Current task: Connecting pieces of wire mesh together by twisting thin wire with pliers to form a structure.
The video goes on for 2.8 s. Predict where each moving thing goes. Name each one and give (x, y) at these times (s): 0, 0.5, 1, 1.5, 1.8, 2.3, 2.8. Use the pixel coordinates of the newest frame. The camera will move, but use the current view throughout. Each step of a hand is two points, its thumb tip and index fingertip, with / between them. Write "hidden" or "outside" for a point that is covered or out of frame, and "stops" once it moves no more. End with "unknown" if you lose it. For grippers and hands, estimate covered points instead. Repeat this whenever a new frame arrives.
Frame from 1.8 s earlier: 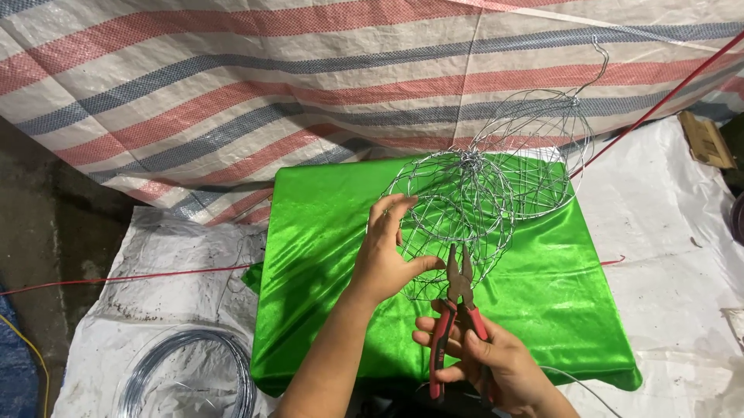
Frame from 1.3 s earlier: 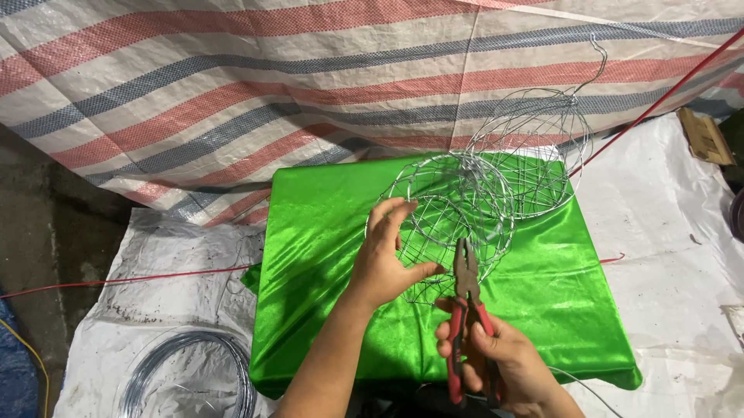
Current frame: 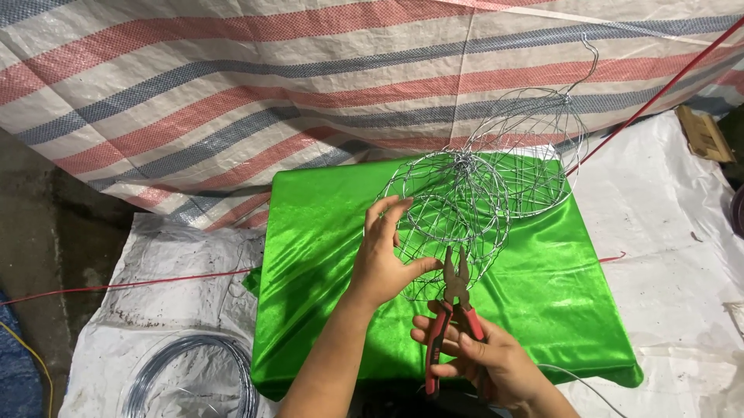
right hand: (459, 336)/(433, 307) (468, 335)/(437, 306) (474, 325)/(444, 305) (474, 335)/(446, 308) (477, 330)/(447, 309) (473, 338)/(445, 311) (479, 334)/(446, 308)

